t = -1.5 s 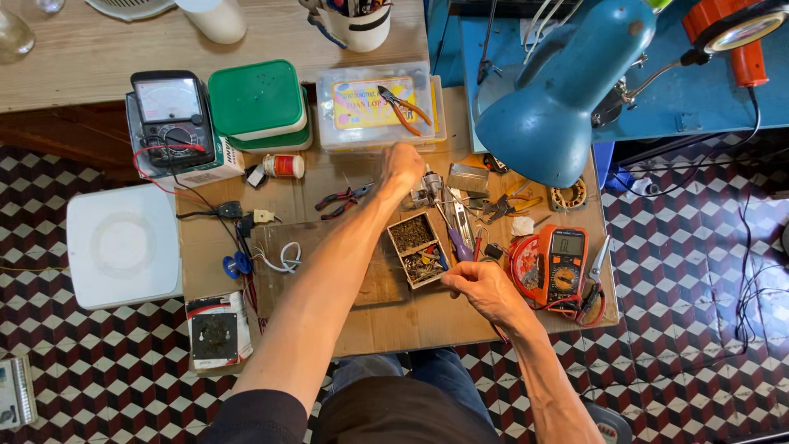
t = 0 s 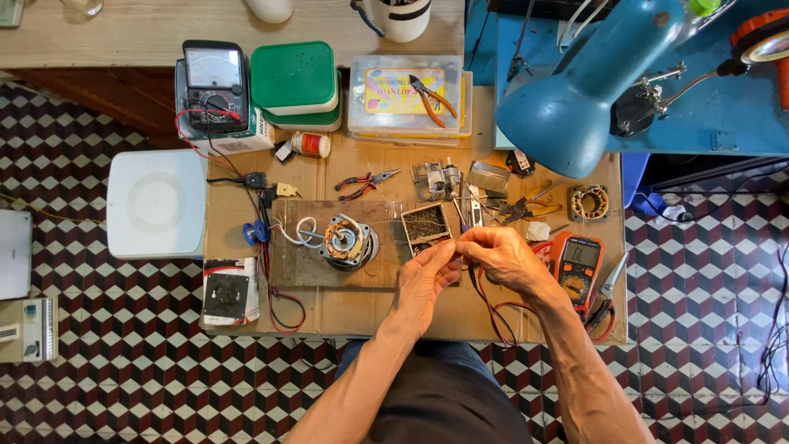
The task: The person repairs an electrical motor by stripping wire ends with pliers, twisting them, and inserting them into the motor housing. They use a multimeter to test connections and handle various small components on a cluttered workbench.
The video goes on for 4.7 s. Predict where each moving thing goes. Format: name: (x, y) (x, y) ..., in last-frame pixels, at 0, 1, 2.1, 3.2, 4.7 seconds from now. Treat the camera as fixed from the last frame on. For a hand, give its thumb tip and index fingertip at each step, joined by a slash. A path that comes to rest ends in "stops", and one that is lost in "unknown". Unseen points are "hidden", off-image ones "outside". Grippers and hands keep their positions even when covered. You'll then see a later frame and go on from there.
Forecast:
thin metal wire piece: (456, 247) (459, 223) (442, 277) (430, 273) (433, 274)
left hand: (444, 249)/(451, 245) (422, 274)/(427, 269) (427, 273)/(434, 267) (432, 260)/(432, 258) (422, 271)/(422, 271)
right hand: (459, 244)/(458, 257) (471, 244)/(461, 246) (474, 284)/(451, 283) (428, 286)/(420, 281) (454, 259)/(437, 252)

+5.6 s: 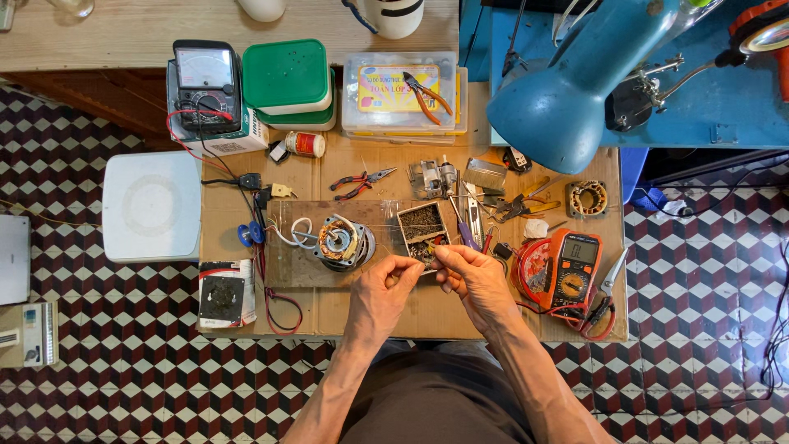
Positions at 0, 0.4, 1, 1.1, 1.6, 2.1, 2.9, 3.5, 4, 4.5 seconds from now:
thin metal wire piece: (427, 271) (429, 271) (453, 218) (456, 218) (469, 266) (469, 285) (470, 268) (481, 272) (496, 265) (498, 270)
left hand: (419, 269)/(417, 268) (420, 272)/(419, 270) (396, 272)/(386, 250) (431, 291)/(426, 274) (455, 277)/(465, 275) (451, 291)/(468, 291) (454, 280)/(462, 271) (473, 285)/(478, 277) (485, 280)/(492, 274) (490, 284)/(497, 278)
right hand: (445, 251)/(437, 252) (447, 252)/(439, 254) (474, 244)/(466, 239) (474, 246)/(467, 239) (477, 279)/(474, 266) (488, 299)/(481, 286) (493, 269)/(484, 262) (497, 281)/(488, 271) (520, 282)/(509, 263) (515, 284)/(506, 269)

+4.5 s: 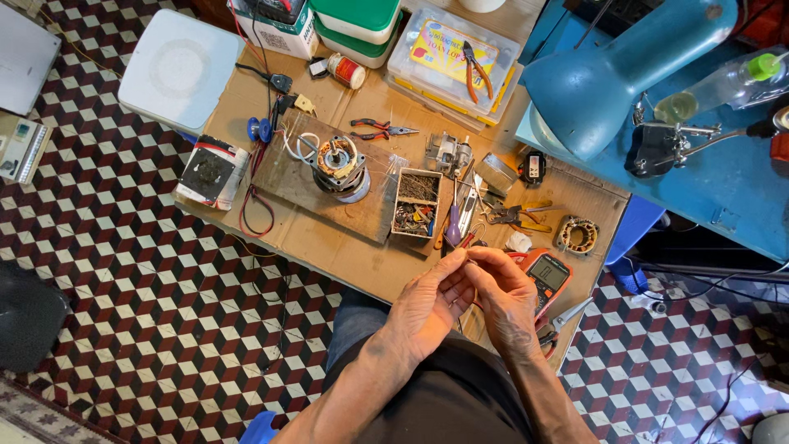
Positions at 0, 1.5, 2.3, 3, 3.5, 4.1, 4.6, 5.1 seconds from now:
thin metal wire piece: (466, 250) (366, 253) (389, 237) (403, 233) (403, 240) stops
left hand: (452, 256)/(461, 257) (363, 266)/(355, 263) (382, 248)/(378, 243) (398, 240)/(396, 235) (396, 243)/(398, 236) (398, 251)/(398, 238) stops
right hand: (476, 271)/(474, 254) (377, 262)/(374, 260) (402, 246)/(395, 238) (415, 238)/(407, 242) (417, 243)/(409, 245) (419, 241)/(412, 246) (422, 240)/(413, 244) (420, 248)/(414, 247)

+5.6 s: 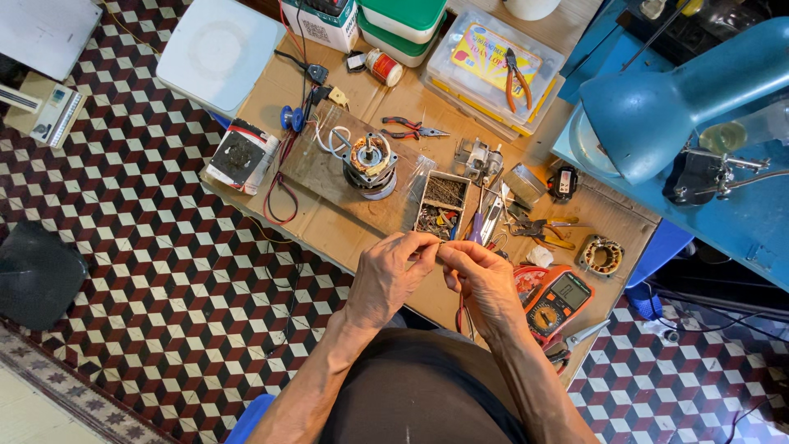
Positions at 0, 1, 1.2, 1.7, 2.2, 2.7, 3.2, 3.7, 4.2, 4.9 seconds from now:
right hand: (449, 252)/(443, 250) (455, 251)/(449, 249) (454, 251)/(447, 250) (451, 252)/(444, 248) (453, 251)/(446, 254) (458, 248)/(451, 255) (456, 253)/(448, 258) (452, 249)/(443, 253) (438, 256)/(428, 254) (435, 266)/(427, 268)

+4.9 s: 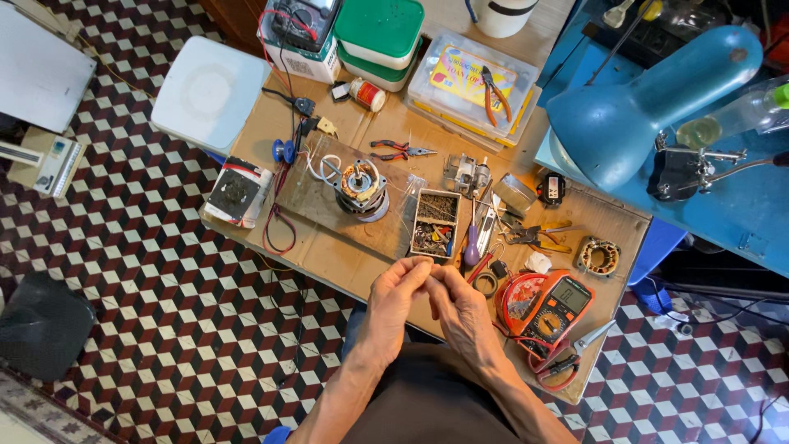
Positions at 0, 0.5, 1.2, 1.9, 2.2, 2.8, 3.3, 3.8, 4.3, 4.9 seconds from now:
thin metal wire piece: (432, 265) (455, 271) (461, 269) (456, 212) (438, 192) (429, 210) (430, 232) (402, 203) (401, 190) (398, 183)
left hand: (423, 266)/(432, 266) (387, 189)/(385, 168) (417, 160)/(414, 164) outside outside (388, 123)/(366, 128) (392, 183)/(385, 183) (379, 132)/(381, 141) (381, 132)/(382, 141) (388, 182)/(388, 180)
right hand: (430, 282)/(423, 285) (464, 282)/(453, 282) (475, 281)/(472, 274) (468, 229)/(466, 224) (443, 202)/(437, 202) (439, 217)/(434, 215) (443, 246)/(442, 241) (409, 216)/(409, 216) (402, 208)/(403, 208) (405, 187)/(404, 189)

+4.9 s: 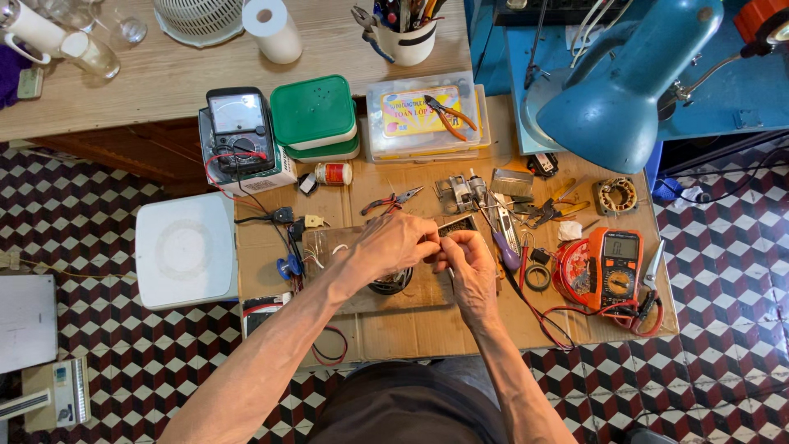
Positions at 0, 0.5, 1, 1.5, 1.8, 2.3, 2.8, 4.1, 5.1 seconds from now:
thin metal wire piece: (440, 241) (432, 238) (435, 239) (436, 242) (447, 237) (493, 201) (493, 199) (413, 255) (417, 255)
left hand: (433, 246)/(429, 243) (425, 233)/(426, 232) (428, 239)/(432, 235) (426, 248)/(424, 242) (412, 256)/(409, 254) (403, 264)/(398, 262) (404, 265)/(401, 261) (400, 253)/(406, 247) (410, 263)/(404, 252)
right hand: (448, 240)/(445, 241) (438, 245)/(429, 248) (446, 249)/(439, 245) (448, 253)/(443, 247) (461, 237)/(459, 232) (509, 201)/(508, 198) (506, 197)/(504, 195) (421, 261)/(418, 255) (432, 255)/(427, 253)

